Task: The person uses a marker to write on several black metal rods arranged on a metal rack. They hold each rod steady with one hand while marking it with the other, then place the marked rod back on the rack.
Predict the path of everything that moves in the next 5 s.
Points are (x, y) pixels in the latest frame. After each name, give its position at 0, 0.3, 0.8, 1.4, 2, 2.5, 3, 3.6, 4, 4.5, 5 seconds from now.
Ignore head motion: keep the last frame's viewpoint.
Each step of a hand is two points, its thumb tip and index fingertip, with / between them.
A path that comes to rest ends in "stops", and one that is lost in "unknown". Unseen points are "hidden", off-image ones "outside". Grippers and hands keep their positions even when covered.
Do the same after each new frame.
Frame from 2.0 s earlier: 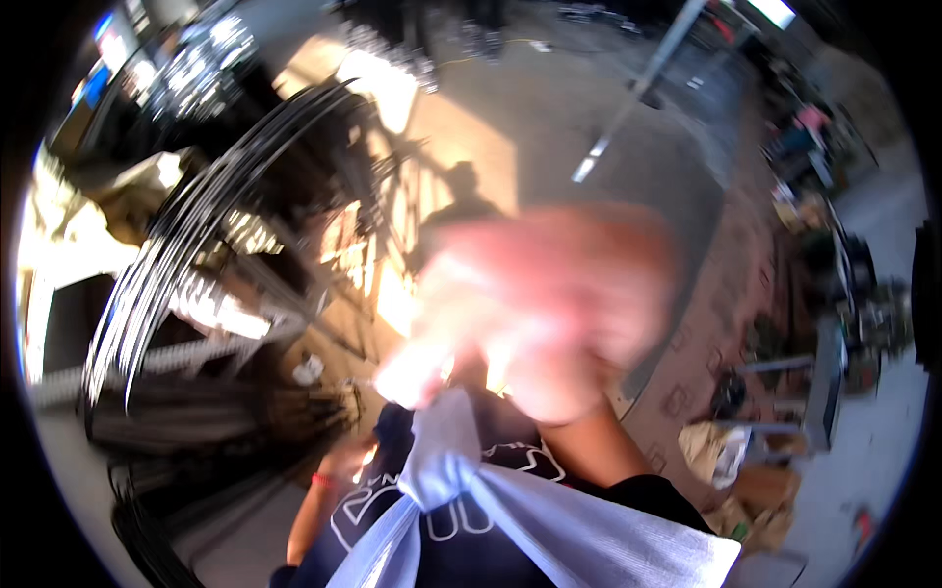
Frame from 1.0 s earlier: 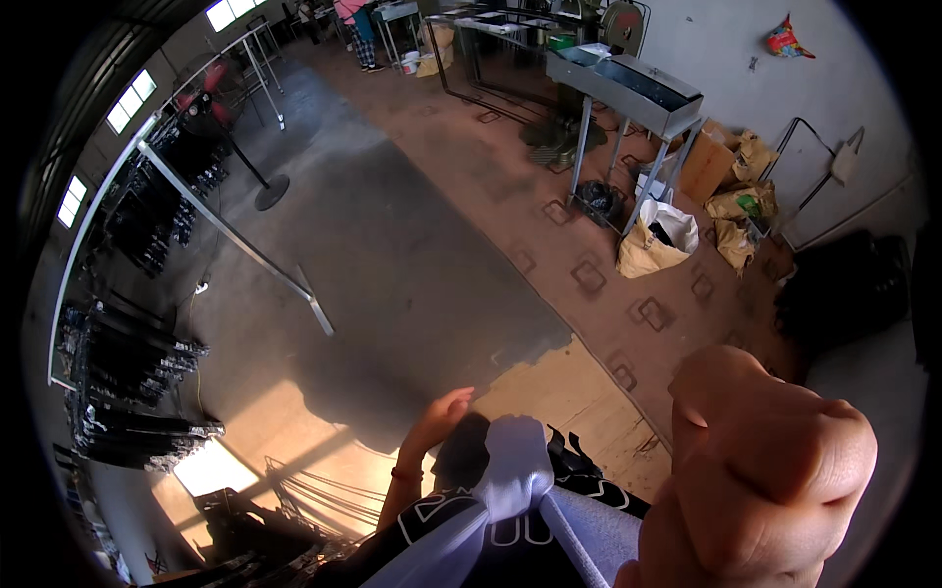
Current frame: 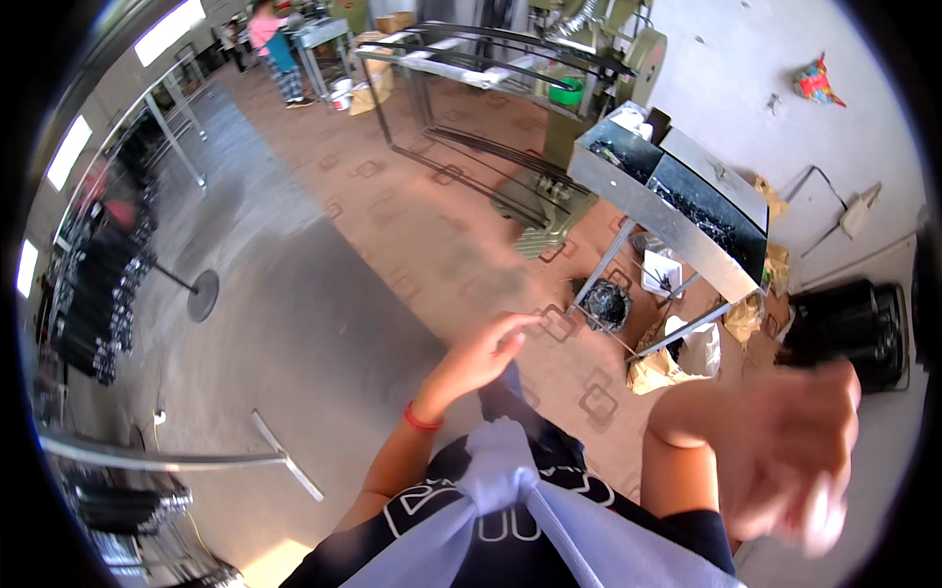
mallet with yellow-green face and black handle: hidden (611, 163) (611, 163) (611, 163) (611, 163) (611, 163) (611, 163) (627, 132) (617, 109) (626, 117) (625, 115)
left hand: (524, 335)/(536, 317) (488, 212)/(500, 204) (564, 142)/(575, 143) (581, 110)/(589, 112) (611, 89)/(614, 87) (604, 87)/(608, 80) (611, 92)/(611, 91) stops
right hand: (749, 471)/(783, 459) (637, 179)/(632, 168) (602, 184)/(601, 177) (601, 185)/(601, 188) (620, 89)/(620, 91) (619, 101)/(620, 101) (622, 121)/(633, 125) (622, 123)/(631, 131) (613, 102)/(623, 106) (621, 109)/(633, 115) (622, 109)/(632, 114)

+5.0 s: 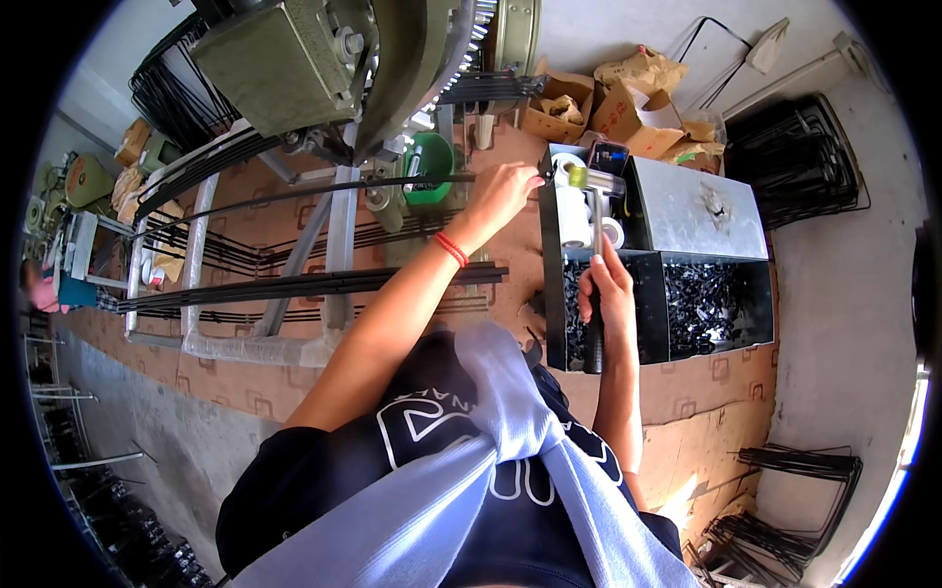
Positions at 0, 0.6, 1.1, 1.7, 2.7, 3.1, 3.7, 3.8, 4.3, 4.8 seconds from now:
mallet with yellow-green face and black handle: (598, 257) (601, 258) (598, 258) (576, 264) (599, 347) stops
flat black metal link: hidden hidden hidden hidden hidden hidden (697, 278) (682, 264) (508, 239) (397, 249)
left hand: (538, 182)/(530, 180) (529, 175)/(524, 168) (508, 181)/(505, 178) (509, 182)/(506, 178) (523, 179)/(520, 175) (525, 213)/(527, 185) (582, 267)/(589, 258) (595, 275)/(602, 256) (486, 261)/(492, 231) (381, 238)/(387, 241)
right hand: (595, 258)/(598, 232) (601, 254)/(603, 230) (594, 261)/(594, 235) (575, 268)/(577, 239) (645, 287)/(645, 284) (656, 297)/(655, 294) (698, 275)/(698, 269) (689, 261)/(688, 255) (544, 225)/(535, 214) (401, 253)/(410, 248)

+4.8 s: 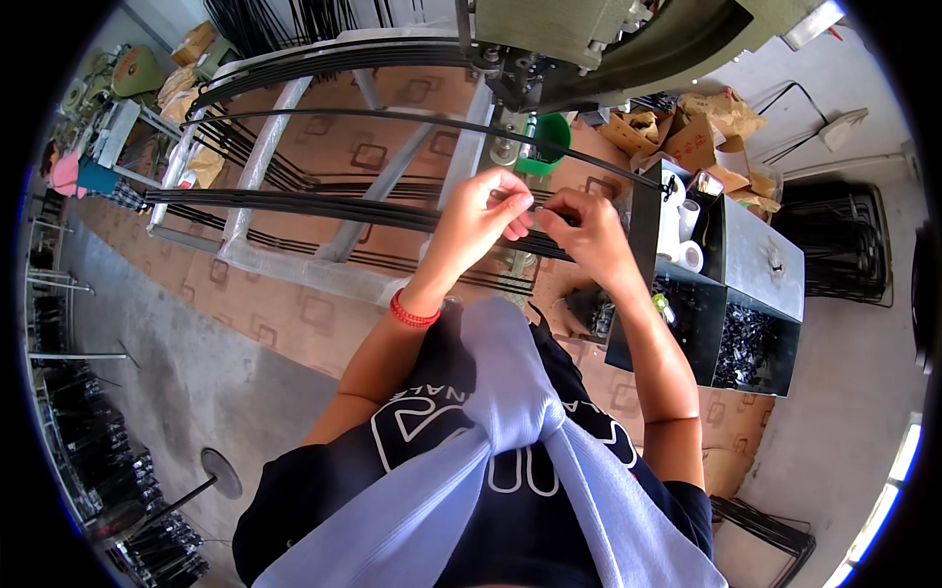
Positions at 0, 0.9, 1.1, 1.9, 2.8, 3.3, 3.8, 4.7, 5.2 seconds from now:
long black metal rod: (434, 119) (434, 119) (434, 119) (434, 119) (413, 63) hidden hidden hidden hidden
long black metal rod: hidden hidden hidden hidden hidden (389, 221) (400, 110) (408, 107) (404, 115)
flat black metal link: (536, 210) (530, 146) (532, 149) (539, 142) hidden hidden hidden hidden hidden
left hand: (527, 193)/(528, 199) (437, 189)/(434, 186) (433, 194)/(432, 194) (424, 195)/(422, 196) (412, 76)/(402, 77) (426, 233)/(417, 230) (454, 121)/(447, 116) (484, 128)/(479, 122) (477, 133)/(469, 125)
right hand: (540, 216)/(545, 213) (540, 152)/(539, 166) (540, 156)/(538, 171) (546, 145)/(542, 162) (595, 126)/(589, 127) (574, 272)/(575, 269) (613, 144)/(614, 146) (633, 161)/(636, 164) (624, 169)/(626, 172)

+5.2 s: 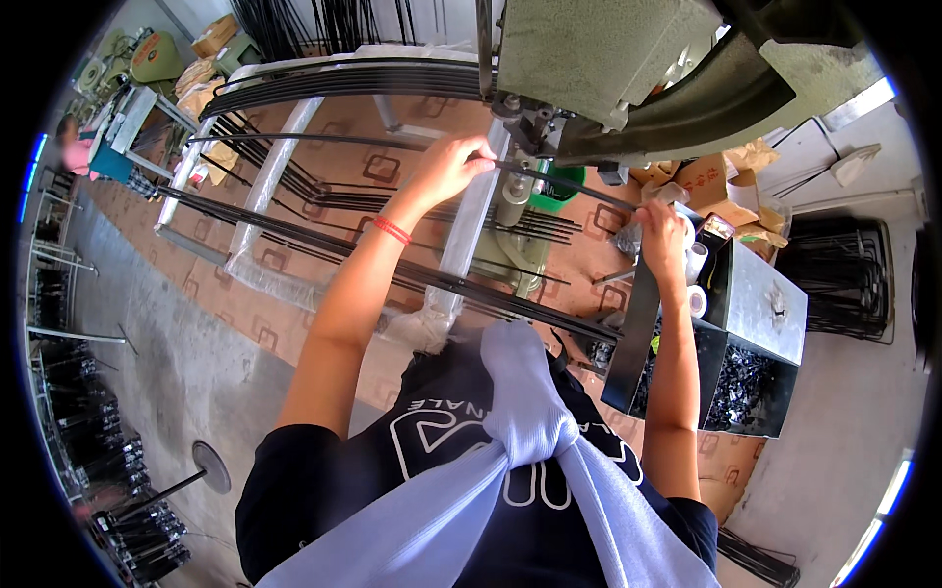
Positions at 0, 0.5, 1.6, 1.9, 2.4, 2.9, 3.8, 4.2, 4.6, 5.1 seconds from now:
mallet with yellow-green face and black handle: (653, 345) (653, 345) (653, 345) (653, 345) (651, 379) (648, 397) (719, 337) (721, 336) (711, 330) (720, 335)
long black metal rod: (419, 148) (487, 164) (472, 158) (472, 160) (491, 161) (491, 163) (494, 164) (491, 165) (464, 157) (463, 157)
left hand: (492, 167)/(485, 158) (559, 257)/(565, 252) (648, 221)/(656, 214) (651, 223)/(656, 216) (663, 229)/(661, 219) (663, 231)/(659, 221) (662, 229)/(658, 220) (662, 231)/(659, 221) (668, 236)/(661, 227) (664, 233)/(656, 229)
right hand: (636, 213)/(638, 216) (691, 341)/(690, 342) (685, 238)/(683, 229) (670, 229)/(670, 216) (663, 227)/(669, 212) (638, 385)/(649, 383) (689, 317)/(684, 292) (695, 319)/(691, 293) (697, 320)/(693, 295) (707, 327)/(707, 303)

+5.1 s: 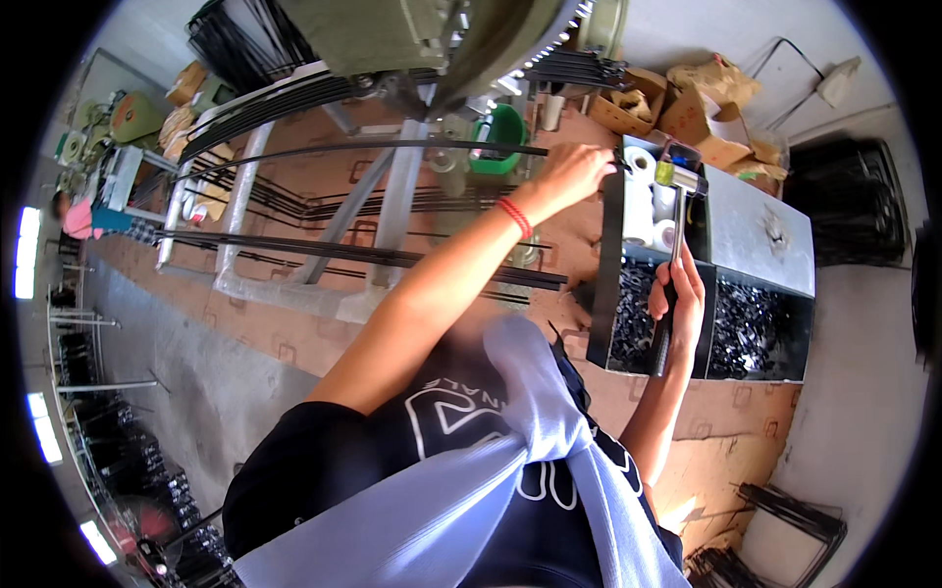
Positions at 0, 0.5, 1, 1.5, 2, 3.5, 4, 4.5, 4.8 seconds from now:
mallet with yellow-green face and black handle: (674, 262) (684, 269) (672, 271) (643, 267) (638, 357) (606, 360) stops
small black end fitting: (621, 160) (622, 166) (611, 164) (604, 164) (598, 162) hidden (562, 153) stops
flat black metal link: hidden hidden hidden hidden hidden hidden (623, 258) (509, 223) (448, 205)
left hand: (611, 169)/(603, 167) (612, 172)/(607, 163) (576, 162)/(577, 158) (577, 167)/(577, 160) (597, 175)/(590, 154) (615, 194)/(617, 175) (615, 268)/(625, 234) (489, 237)/(494, 233) (459, 239)/(446, 224)
right hand: (676, 260)/(674, 235) (688, 269)/(687, 242) (674, 262)/(666, 245) (654, 264)/(649, 243) (633, 354)/(630, 327) (729, 336)/(731, 338) (644, 266)/(646, 263) (555, 206)/(548, 211) (470, 181)/(452, 196)

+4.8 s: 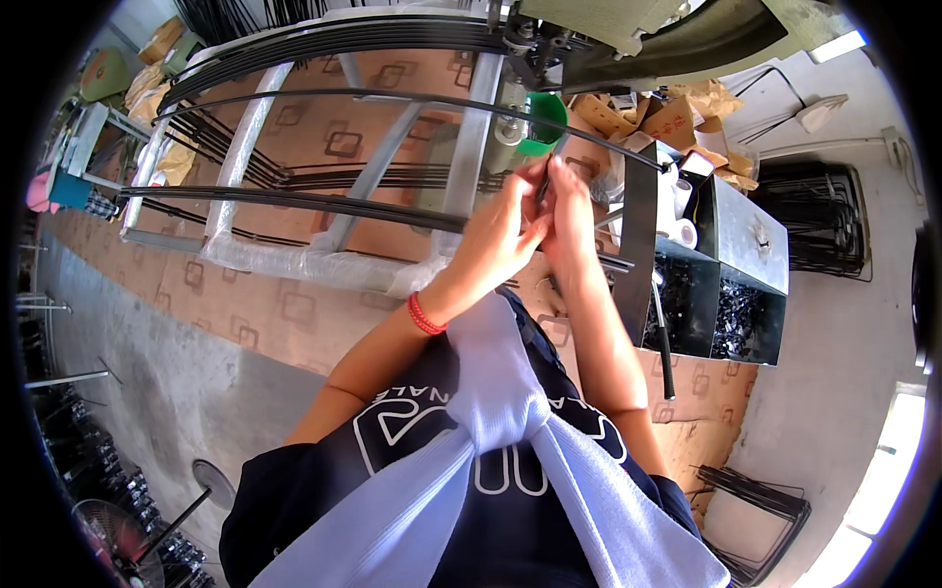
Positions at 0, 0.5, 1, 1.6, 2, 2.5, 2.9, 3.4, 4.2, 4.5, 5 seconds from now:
long black metal rod: (434, 98) (434, 98) (434, 98) (434, 98) (434, 98) (434, 98) (434, 98) (434, 98) (333, 79) (350, 85) (344, 91)
white marker with black tip: hidden hidden hidden hidden hidden hidden hidden (532, 190) (430, 196) (420, 201) (362, 137)
flat black metal link: (546, 179) (531, 146) (535, 142) (542, 141) (581, 131) (579, 122) (579, 122) hidden hidden hidden (506, 103)
left hand: (543, 215)/(532, 198) (474, 213)/(474, 205) (471, 208)/(473, 201) (470, 213)/(472, 205) (468, 209)/(470, 201) (469, 206)/(471, 197) (436, 183)/(438, 175) (452, 170)/(465, 140) (369, 73)/(362, 58) (440, 86)/(432, 74) (377, 84)/(366, 77)
right hand: (556, 160)/(536, 171) (534, 135)/(528, 159) (536, 133)/(533, 156) (556, 148)/(548, 162) (587, 127)/(571, 137) (541, 131)/(538, 131) (522, 124)/(522, 129) (562, 227)/(557, 210) (489, 234)/(458, 229) (465, 238)/(437, 232) (411, 173)/(406, 151)

